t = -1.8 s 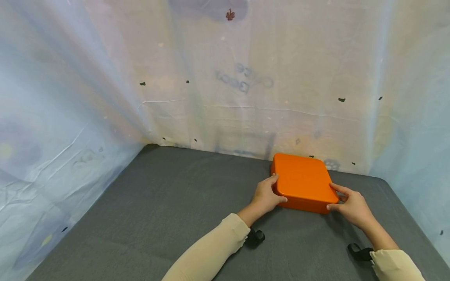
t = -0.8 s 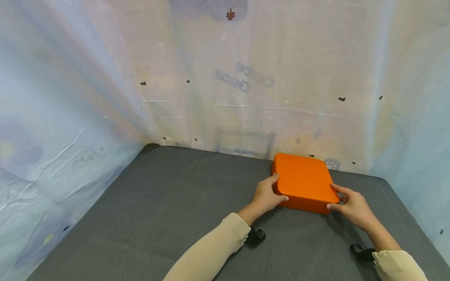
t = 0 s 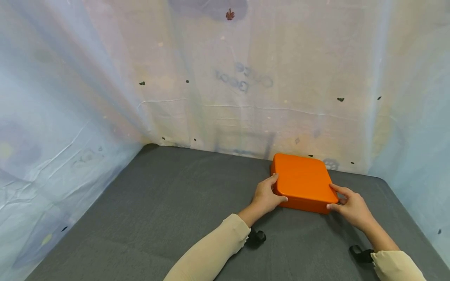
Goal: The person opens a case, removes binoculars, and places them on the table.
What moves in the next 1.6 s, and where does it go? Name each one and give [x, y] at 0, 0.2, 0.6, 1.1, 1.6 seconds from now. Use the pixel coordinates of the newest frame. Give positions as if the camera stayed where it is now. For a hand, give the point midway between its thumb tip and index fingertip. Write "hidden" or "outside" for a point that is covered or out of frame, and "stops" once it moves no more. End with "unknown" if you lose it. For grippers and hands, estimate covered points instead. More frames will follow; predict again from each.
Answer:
right hand: [326, 197] [325, 196] [323, 192] [321, 192] [322, 188]

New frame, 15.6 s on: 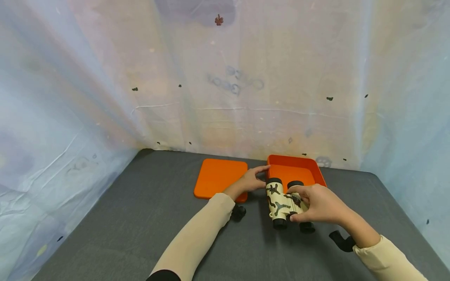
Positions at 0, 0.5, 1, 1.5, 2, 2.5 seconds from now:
camouflage binoculars: [289, 205] [288, 216] [284, 224] [280, 228] [277, 231] [276, 231]
right hand: [285, 208] [284, 221] [280, 228] [276, 232] [272, 233] [272, 233]

